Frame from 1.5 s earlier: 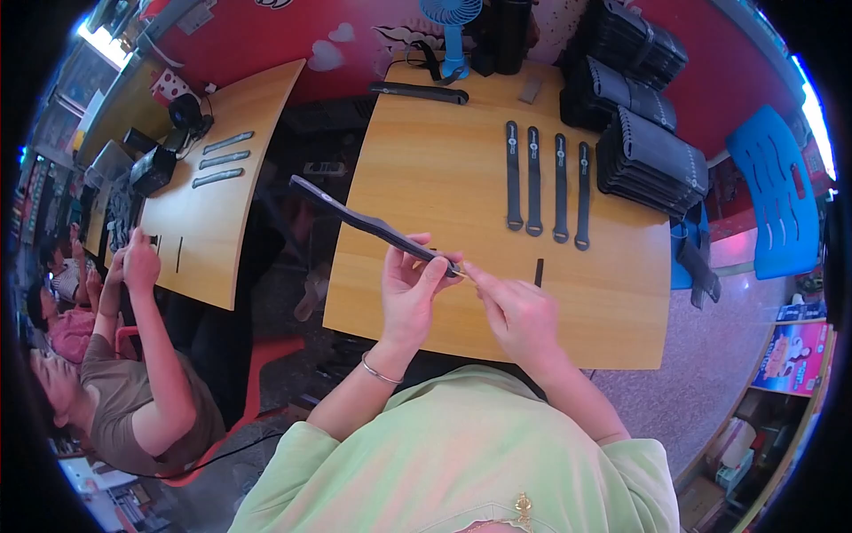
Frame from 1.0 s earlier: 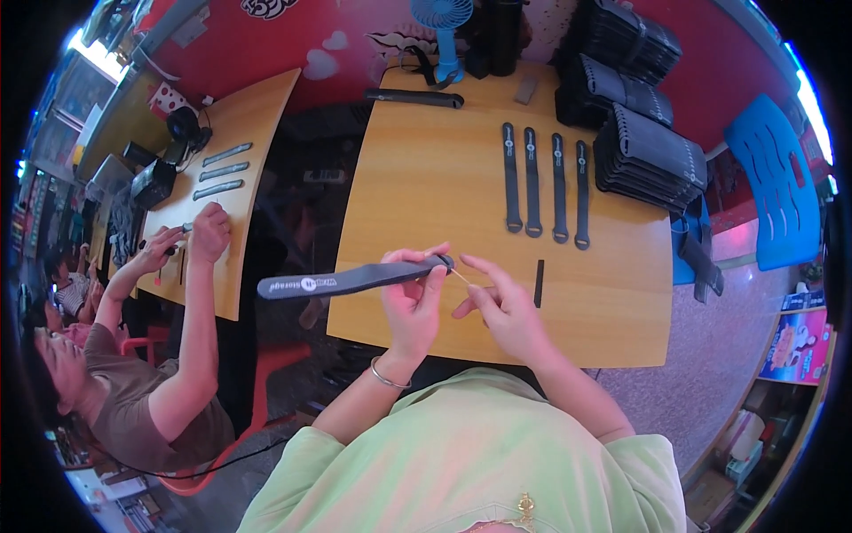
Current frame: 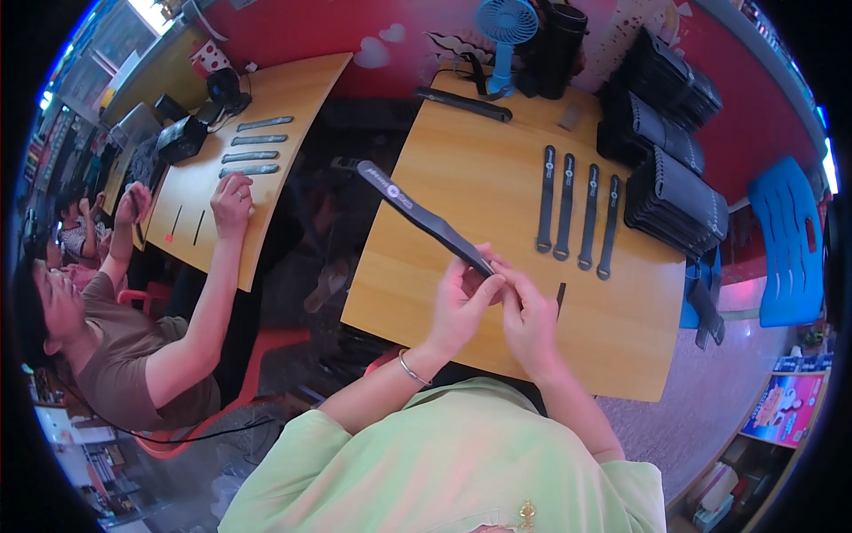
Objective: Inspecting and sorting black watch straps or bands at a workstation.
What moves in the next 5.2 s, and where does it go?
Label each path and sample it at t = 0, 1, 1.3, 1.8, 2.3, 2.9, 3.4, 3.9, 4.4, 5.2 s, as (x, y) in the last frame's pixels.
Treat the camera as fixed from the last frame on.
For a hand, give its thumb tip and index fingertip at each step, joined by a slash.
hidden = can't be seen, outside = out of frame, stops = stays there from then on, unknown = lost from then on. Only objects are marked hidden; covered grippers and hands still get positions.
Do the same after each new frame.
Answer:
stack of black straps: (431, 224) (449, 220) (515, 264) (470, 265) (478, 265) (417, 301) (381, 252) (389, 248) (408, 226) (403, 229)
black strap with white logo: hidden hidden (531, 274) (475, 253) (481, 252) (527, 204) (538, 125) (521, 190) stops
thin wooden pick: (494, 265) (501, 266) (546, 227) (487, 299) (491, 294) (614, 125) hidden hidden hidden (493, 290)
left hand: (499, 273)/(489, 244) (500, 277)/(501, 272) (495, 332)/(484, 329) (480, 278)/(486, 256) (483, 284)/(493, 268) (402, 327)/(422, 330) (374, 274)/(406, 270) (392, 264)/(414, 235) (432, 263)/(442, 236) (461, 261)/(454, 238)
right hand: (504, 282)/(499, 261) (518, 275)/(511, 259) (560, 249)/(555, 226) (517, 311)/(504, 287) (490, 292)/(488, 271) (589, 141)/(587, 142) (554, 161)/(554, 148) (510, 245)/(518, 221) (500, 284)/(486, 252) (505, 307)/(499, 268)

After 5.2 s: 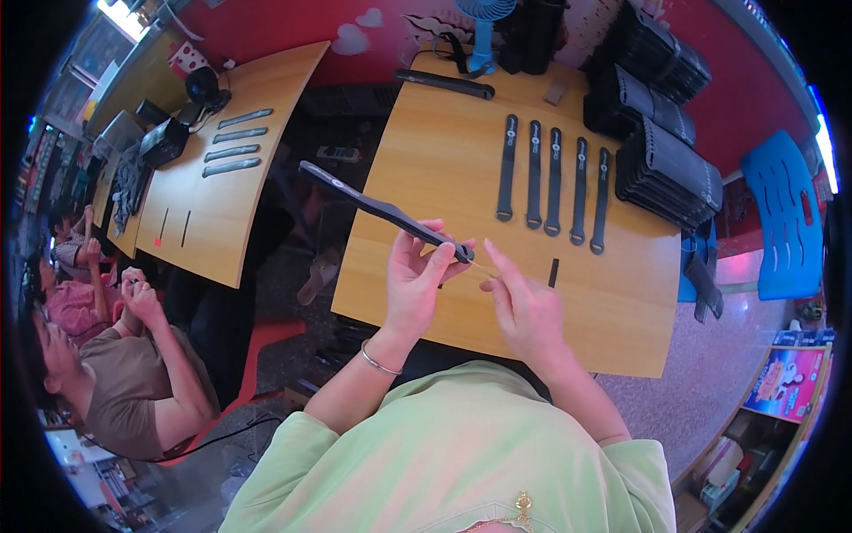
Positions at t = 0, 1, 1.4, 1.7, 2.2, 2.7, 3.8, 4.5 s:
stack of black straps: (386, 212) (382, 246) (386, 241) (399, 234) (406, 191) (424, 184) (419, 210) (438, 242)
thin wooden pick: (483, 269) (479, 264) (477, 263) (472, 250) hidden hidden hidden hidden
left hand: (448, 241)/(440, 217) (458, 249)/(446, 224) (458, 253)/(450, 230) (461, 260)/(456, 234) (459, 244)/(448, 236) (468, 258)/(457, 242) (475, 273)/(463, 287) (451, 254)/(459, 237)
right hand: (496, 286)/(488, 246) (488, 276)/(489, 228) (480, 277)/(474, 237) (473, 266)/(469, 241) (472, 267)/(466, 243) (481, 264)/(468, 252) (500, 254)/(487, 238) (513, 283)/(515, 240)

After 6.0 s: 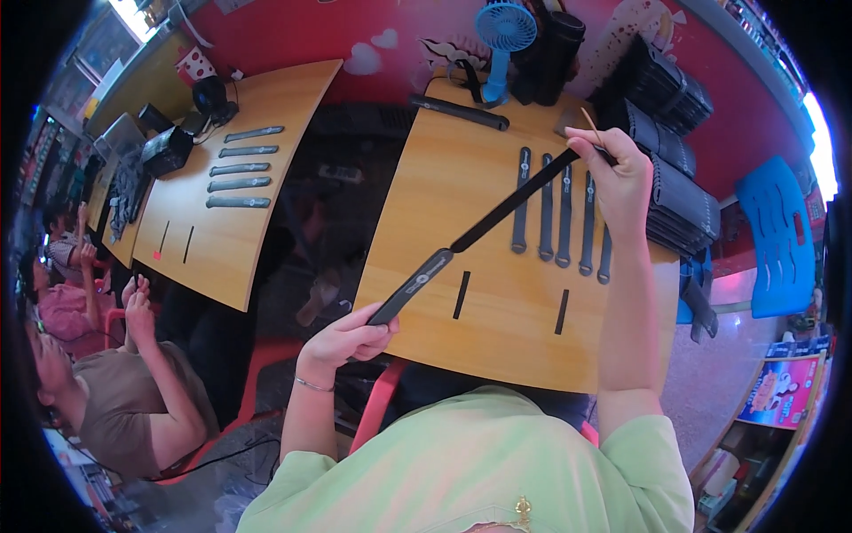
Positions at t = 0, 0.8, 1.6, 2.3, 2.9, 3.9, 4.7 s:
stack of black straps: (405, 294) (356, 275) (395, 256) (448, 256) (431, 259) (422, 258) (429, 276)
black strap with white logo: (514, 201) (504, 146) (501, 175) (499, 195) stops
thin wooden pick: (591, 124) hidden hidden hidden hidden hidden (502, 306)
left hand: (389, 329)/(399, 326) (346, 289)/(371, 296) (393, 268)/(413, 249) (466, 280)/(470, 258) (484, 288)/(476, 264) (479, 283)/(467, 263) (486, 294)/(478, 275)
right hand: (573, 141)/(575, 127) (525, 171)/(521, 166) unknown

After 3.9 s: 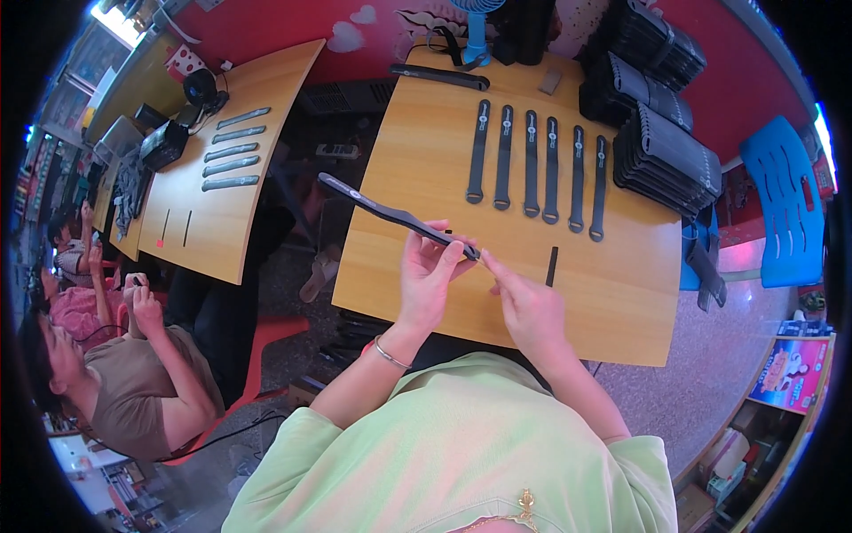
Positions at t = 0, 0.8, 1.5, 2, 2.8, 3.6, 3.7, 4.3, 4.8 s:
stack of black straps: (398, 217) (405, 233) (388, 243) (387, 247) (385, 254) (422, 193) (415, 197) (452, 180) (437, 190)
left hand: (457, 240)/(445, 220) (464, 250)/(455, 231) (451, 246)/(431, 236) (450, 243)/(434, 236) (450, 248)/(432, 235) (466, 252)/(447, 233) (470, 255)/(451, 234) (475, 255)/(459, 230) (481, 261)/(463, 252)
right hand: (506, 284)/(491, 250) (497, 271)/(487, 236) (488, 276)/(473, 243) (488, 273)/(477, 252) (487, 271)/(479, 246) (481, 264)/(473, 245) (481, 263)/(473, 244) (481, 261)/(468, 247) (487, 265)/(478, 248)

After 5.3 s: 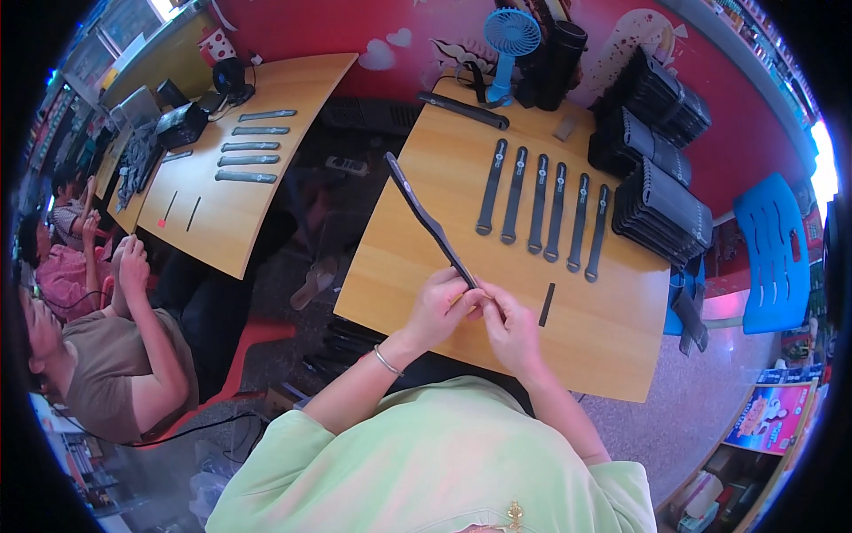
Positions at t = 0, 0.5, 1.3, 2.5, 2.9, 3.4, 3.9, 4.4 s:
stack of black straps: (433, 227) (495, 286) (422, 237) (377, 261) (348, 235) (346, 233) (351, 229) (393, 223)
black strap with white logo: hidden (512, 287) (422, 230) (556, 133) (462, 160) (454, 178) (463, 172) (466, 173)
thin wooden pick: hidden hidden (485, 295) (627, 112) hidden hidden hidden (467, 282)
left hand: (483, 290)/(481, 289) (490, 331)/(476, 332) (431, 252)/(446, 247) (368, 285)/(379, 295) (343, 254)/(369, 256) (349, 248)/(371, 239) (367, 249)/(380, 228) (436, 260)/(440, 239)
right hand: (490, 297)/(482, 276) (537, 271)/(530, 249) (501, 308)/(495, 270) (600, 114)/(583, 113) (476, 163)/(469, 150) (471, 206)/(462, 192) (463, 197)/(463, 184) (481, 291)/(471, 259)

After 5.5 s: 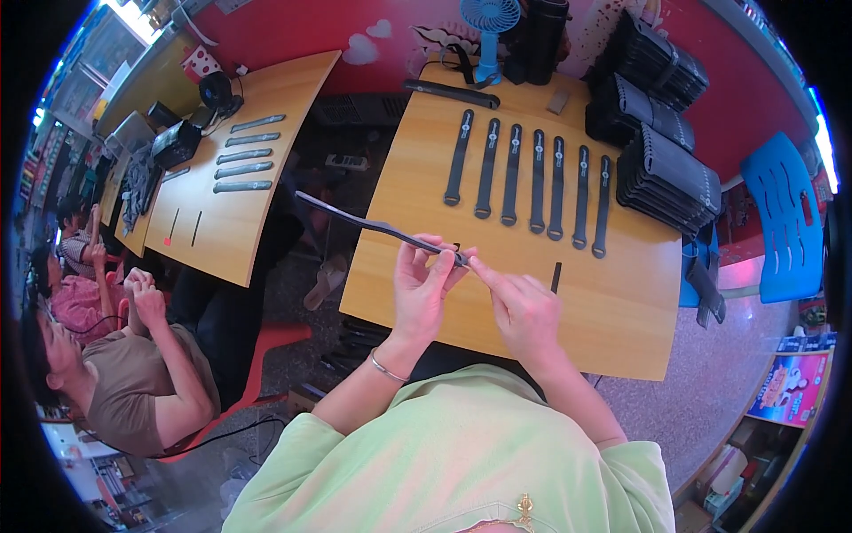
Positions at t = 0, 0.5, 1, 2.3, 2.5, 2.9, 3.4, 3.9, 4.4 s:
stack of black straps: (382, 228) (375, 252) (373, 257) (414, 201) (418, 203) (431, 199) (421, 212) (412, 227) (419, 221)
left hand: (450, 251)/(442, 234) (452, 253)/(440, 238) (452, 256)/(441, 240) (470, 251)/(459, 241) (471, 257)/(460, 245) (475, 258)/(468, 249) (480, 268)/(476, 266) (477, 273)/(472, 271) (478, 282)/(470, 280)
right hand: (500, 284)/(480, 260) (487, 283)/(486, 247) (475, 280)/(475, 276) (482, 263)/(482, 254) (482, 266)/(480, 259) (485, 266)/(481, 261) (488, 272)/(483, 266) (486, 277)/(478, 262) (497, 271)/(486, 261)

